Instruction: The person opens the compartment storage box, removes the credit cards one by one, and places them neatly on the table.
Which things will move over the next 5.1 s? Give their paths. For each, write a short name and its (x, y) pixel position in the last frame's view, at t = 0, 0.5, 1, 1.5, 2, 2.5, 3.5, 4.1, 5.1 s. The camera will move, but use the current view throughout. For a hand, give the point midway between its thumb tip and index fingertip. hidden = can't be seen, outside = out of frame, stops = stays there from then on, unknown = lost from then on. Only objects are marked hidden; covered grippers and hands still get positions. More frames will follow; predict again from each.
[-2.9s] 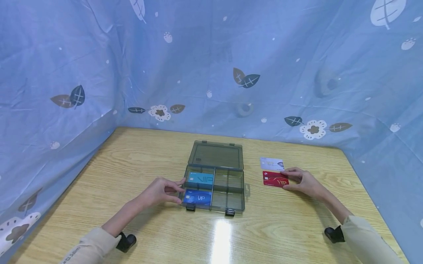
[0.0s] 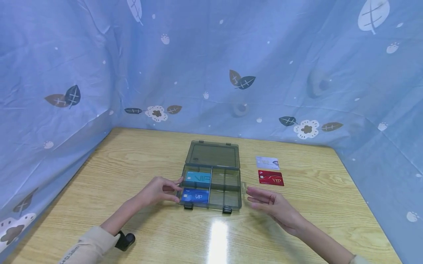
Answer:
right hand: (251, 198) (236, 196) (215, 195) (203, 192) (201, 199) (206, 203) (203, 203) (201, 200) (194, 196)

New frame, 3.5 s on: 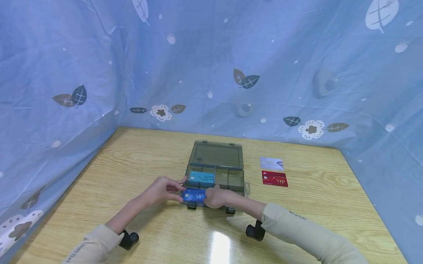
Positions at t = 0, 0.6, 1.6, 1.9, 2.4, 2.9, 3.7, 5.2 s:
dark blue VIP card: (196, 196) (195, 194) (196, 193) (200, 191) (204, 189) (208, 192) (218, 193) (247, 201)
right hand: (207, 203) (204, 199) (198, 195) (202, 193) (208, 192) (213, 193) (225, 194) (254, 201)

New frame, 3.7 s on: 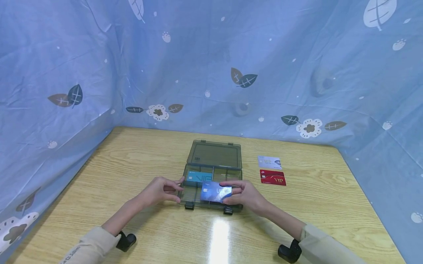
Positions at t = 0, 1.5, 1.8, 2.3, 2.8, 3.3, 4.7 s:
dark blue VIP card: (216, 193) (245, 200) (254, 200) (268, 202) (278, 207) (282, 201) (286, 199)
right hand: (223, 194) (252, 200) (261, 201) (275, 204) (286, 207) (290, 203) (293, 202)

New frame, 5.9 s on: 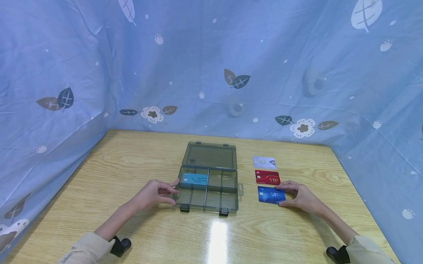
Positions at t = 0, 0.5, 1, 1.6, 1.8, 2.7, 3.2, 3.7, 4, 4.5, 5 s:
right hand: (278, 197) (278, 198) (278, 198) (278, 197) (278, 197) (270, 189) (256, 190) (234, 182) (222, 178) (210, 174) (205, 175)

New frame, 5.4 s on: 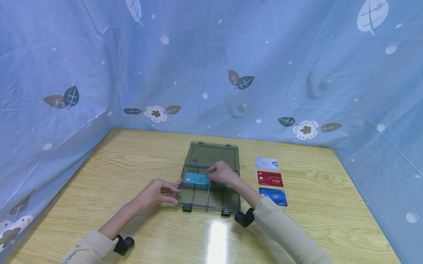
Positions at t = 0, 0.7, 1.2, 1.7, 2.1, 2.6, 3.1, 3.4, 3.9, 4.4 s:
turquoise VIP card: (197, 179) (196, 178) (196, 178) (195, 178) (195, 176) (195, 176) (198, 174) (203, 175) (208, 180) (212, 185)
right hand: (207, 175) (206, 183) (206, 184) (206, 178) (202, 170) (196, 176) (204, 175) (208, 177) (214, 180) (220, 185)

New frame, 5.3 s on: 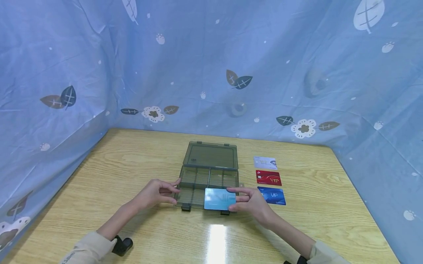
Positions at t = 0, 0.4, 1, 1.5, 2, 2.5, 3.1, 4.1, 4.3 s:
turquoise VIP card: (220, 199) (226, 205) (240, 216) (249, 222) (257, 225) (264, 226) (272, 225) (282, 219) (283, 219)
right hand: (229, 199) (235, 206) (249, 217) (258, 223) (267, 226) (273, 226) (283, 226) (293, 220) (292, 219)

